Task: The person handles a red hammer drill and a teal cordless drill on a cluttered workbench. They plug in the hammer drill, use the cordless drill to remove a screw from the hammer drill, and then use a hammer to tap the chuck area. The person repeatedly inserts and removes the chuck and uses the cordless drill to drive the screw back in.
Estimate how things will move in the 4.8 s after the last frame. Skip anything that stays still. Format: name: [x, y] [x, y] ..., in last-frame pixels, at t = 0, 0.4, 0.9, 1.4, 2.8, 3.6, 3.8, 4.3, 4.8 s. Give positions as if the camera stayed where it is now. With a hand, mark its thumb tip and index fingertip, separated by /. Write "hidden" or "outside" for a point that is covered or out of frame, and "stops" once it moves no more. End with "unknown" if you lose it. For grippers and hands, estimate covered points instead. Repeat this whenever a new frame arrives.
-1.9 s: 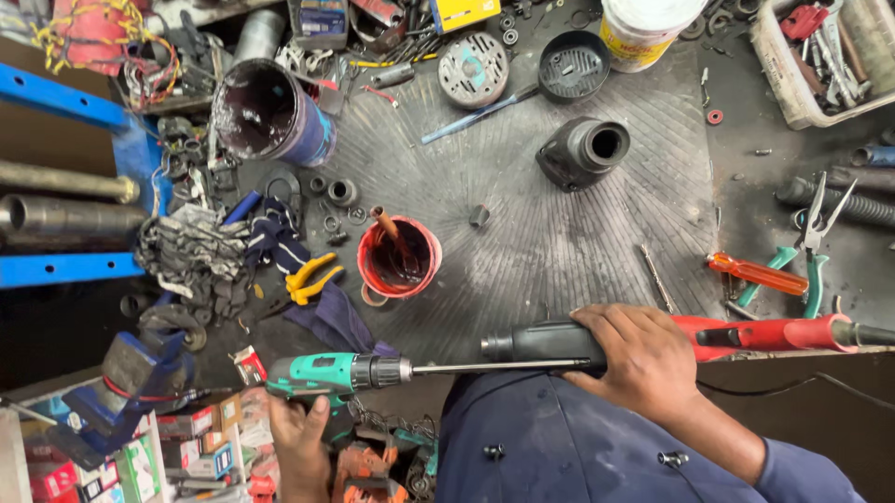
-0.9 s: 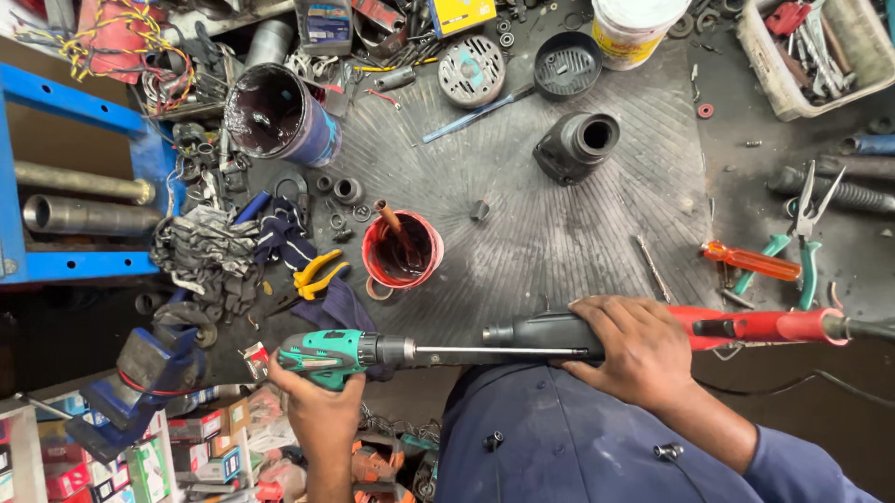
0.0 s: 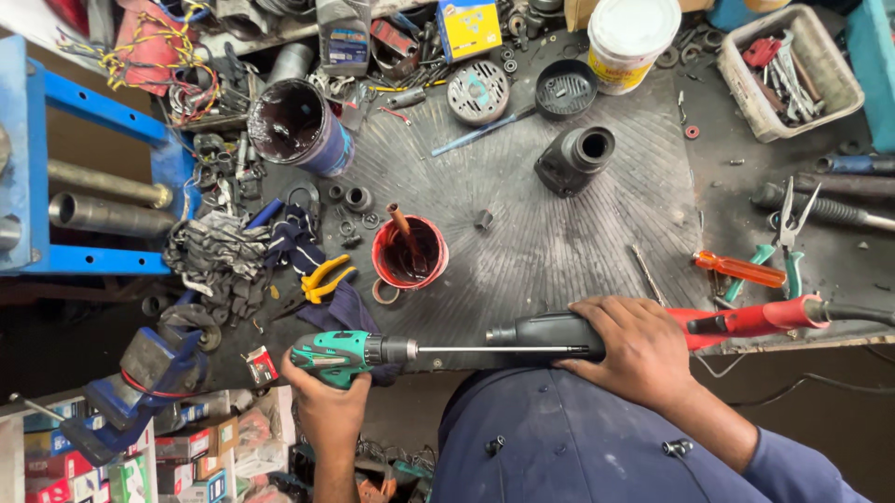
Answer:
teal cordless drill: [341, 354] [340, 349] [336, 348] [336, 346] [255, 343] [255, 353] stops
red and black hammer drill: [646, 330] [639, 333] [635, 337] [630, 338] [608, 338] [614, 344] [613, 344] [612, 356] [616, 317]
left hand: [365, 371]/[290, 348] [365, 367]/[293, 344] [364, 365]/[293, 342] [362, 364]/[293, 339] [279, 352]/[204, 344] [507, 330]/[508, 298] [530, 349]/[521, 285] [538, 371]/[554, 339] [541, 358]/[536, 302]
right hand: [563, 364]/[577, 305] [589, 364]/[590, 345] [581, 369]/[581, 355] [566, 370]/[568, 358] [546, 376]/[550, 366] [579, 390]/[597, 358] [593, 388]/[620, 340] [623, 396]/[604, 304] [638, 352]/[606, 276]

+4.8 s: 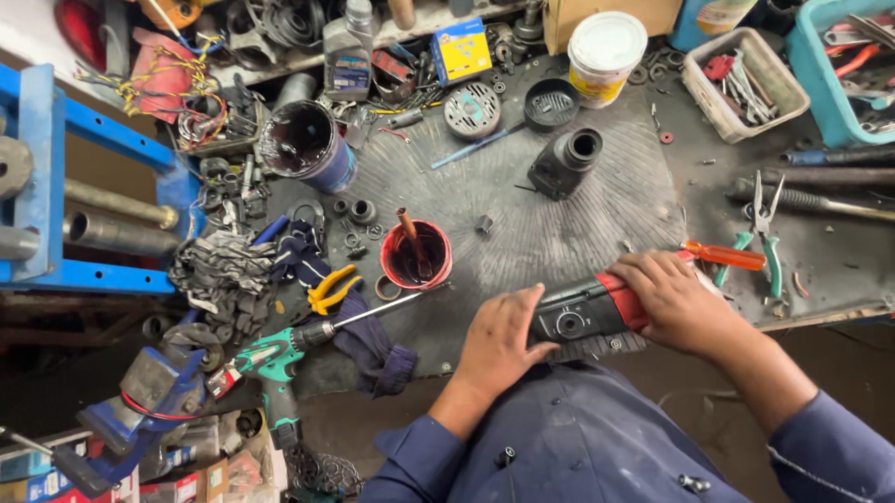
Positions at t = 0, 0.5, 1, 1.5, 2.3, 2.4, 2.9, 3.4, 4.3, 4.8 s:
teal cordless drill: [273, 355] [273, 355] [249, 364] [357, 392] [367, 417] [367, 416] [379, 371] [376, 369] [369, 374] [363, 374]
left hand: [552, 345]/[545, 290] [296, 381]/[228, 386] [283, 381]/[224, 380] [382, 425]/[356, 399] [395, 445]/[376, 423] [395, 441]/[378, 421] [408, 392]/[364, 383] [397, 387]/[363, 386] [391, 390]/[361, 386] [388, 390]/[358, 384]
right hand: [643, 335]/[607, 264] [662, 297]/[663, 279] [664, 295]/[676, 269] [654, 300]/[663, 275] [600, 325]/[604, 270] [594, 320]/[601, 269] [578, 314]/[586, 280] [577, 313]/[588, 280] [577, 313]/[586, 281] [580, 316]/[581, 285]

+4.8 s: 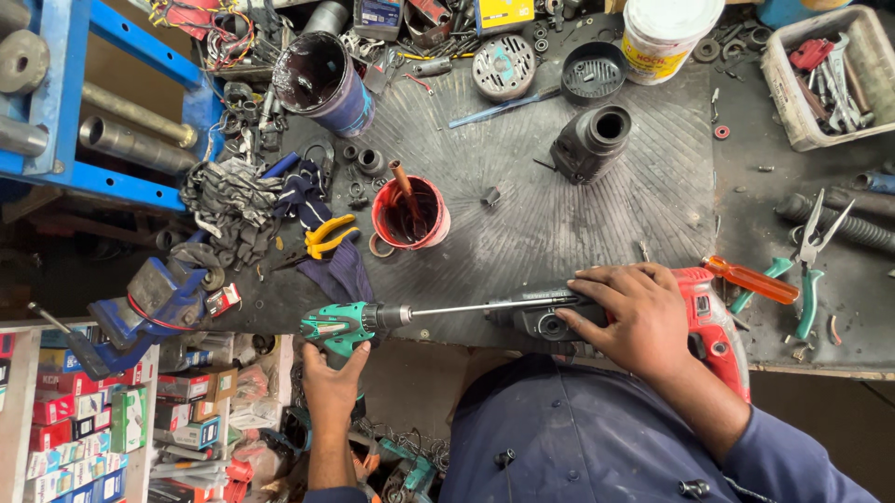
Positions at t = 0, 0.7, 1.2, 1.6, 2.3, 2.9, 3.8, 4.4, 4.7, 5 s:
teal cordless drill: [340, 324] [340, 324] [324, 331] [212, 315] [258, 274] stops
red and black hammer drill: [601, 306] [595, 307] [588, 308] [570, 305] [575, 315] [594, 313] [625, 337] [644, 344] [631, 333] [635, 331]
left hand: [364, 344]/[338, 332] [362, 343]/[336, 331] [348, 353]/[319, 333] [236, 328]/[215, 316] [313, 313]/[304, 298] [494, 351]/[496, 289] [657, 382]/[622, 287] [651, 373]/[614, 286] [629, 340]/[583, 257] [632, 332]/[587, 252]
right hand: [564, 314]/[574, 282] [563, 316]/[563, 298] [547, 325]/[549, 305] [528, 317]/[528, 303] [557, 277]/[556, 260] [620, 356]/[610, 271] [651, 367]/[607, 307] outside [885, 219]/[867, 184] [885, 218]/[873, 180]

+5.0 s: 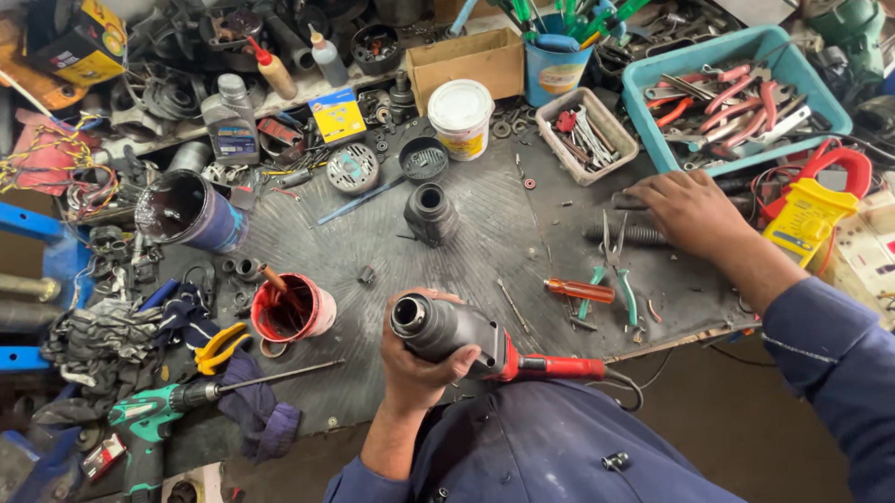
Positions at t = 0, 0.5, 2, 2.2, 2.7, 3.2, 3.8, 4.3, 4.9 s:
red-headed mallet with black grip: [671, 239] [666, 242] [580, 237] [519, 308] [566, 256] [582, 216] [592, 184] [542, 283] [572, 229]
left hand: [479, 349]/[431, 295] [479, 353]/[431, 298] [456, 332]/[436, 283] [452, 344]/[424, 286] [472, 346]/[435, 286] [472, 361]/[434, 300] [471, 367]/[432, 306] [474, 372]/[433, 311] [467, 391]/[408, 296]
right hand: [648, 218]/[631, 194] [629, 248]/[604, 218] [607, 266]/[606, 248] [559, 325]/[551, 298] [608, 268]/[587, 236] [605, 254]/[584, 225] [597, 240]/[585, 218] [582, 282]/[573, 255] [591, 259]/[592, 216]

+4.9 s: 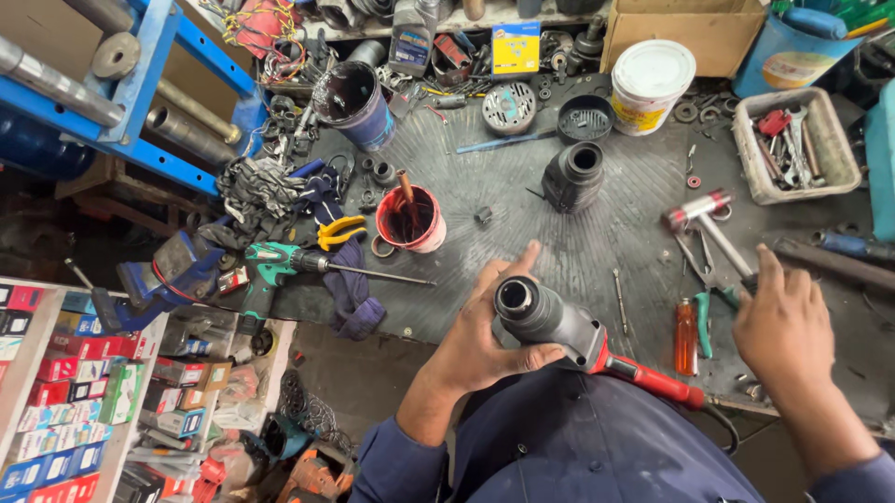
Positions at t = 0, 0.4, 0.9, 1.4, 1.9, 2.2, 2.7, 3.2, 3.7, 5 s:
red and black hammer drill: [575, 340] [563, 339] [532, 358] [524, 386] [522, 387] [523, 390] [546, 356] [547, 361] [541, 383] [537, 328]
left hand: [558, 364]/[533, 251] [530, 368]/[491, 242] [493, 372]/[471, 338] [475, 410]/[457, 376] [480, 398]/[453, 376] [478, 417]/[462, 385] [475, 364]/[495, 347] [485, 359]/[484, 342] [492, 421]/[517, 330] [465, 353]/[482, 289]
right hand: [737, 293]/[764, 246] [537, 381]/[541, 243] [516, 393]/[492, 320] [510, 425]/[481, 349] [512, 427]/[481, 347] [510, 431]/[481, 355] [525, 394]/[500, 317] [529, 401]/[501, 324] [531, 428]/[530, 333] [586, 366]/[585, 293]

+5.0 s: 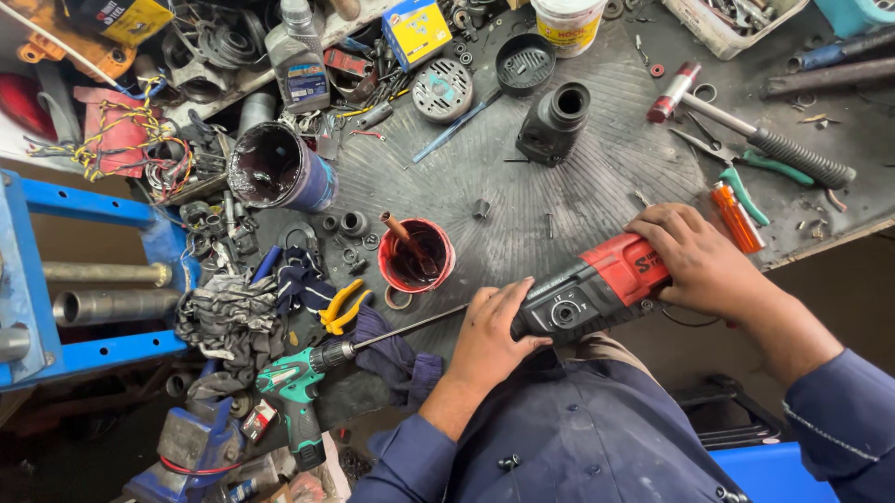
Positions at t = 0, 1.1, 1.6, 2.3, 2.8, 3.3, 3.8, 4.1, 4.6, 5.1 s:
teal cordless drill: [292, 376] [292, 376] [292, 376] [292, 376] [292, 376] [292, 376] [292, 376] [292, 376] [289, 374] [285, 410]
black plastic gear housing: [552, 124] [552, 124] [552, 124] [557, 123] [603, 192] [599, 162] [592, 130] [660, 63] [605, 118] [635, 141]
left hand: [547, 346]/[528, 277] [529, 263]/[514, 266] [556, 220]/[540, 208] [591, 142]/[536, 76] [544, 193]/[595, 186] [495, 311]/[508, 288] [370, 371]/[367, 351] [357, 382]/[357, 362] [324, 388]/[252, 388] [324, 412]/[248, 408]
right hand: [663, 291]/[627, 224] [677, 258]/[676, 209] [640, 203]/[657, 188] [647, 219]/[641, 169] [607, 239]/[643, 135] [590, 199]/[640, 107] [580, 170]/[611, 104] [607, 140]/[667, 60] [586, 157]/[636, 66] [644, 169]/[646, 97]

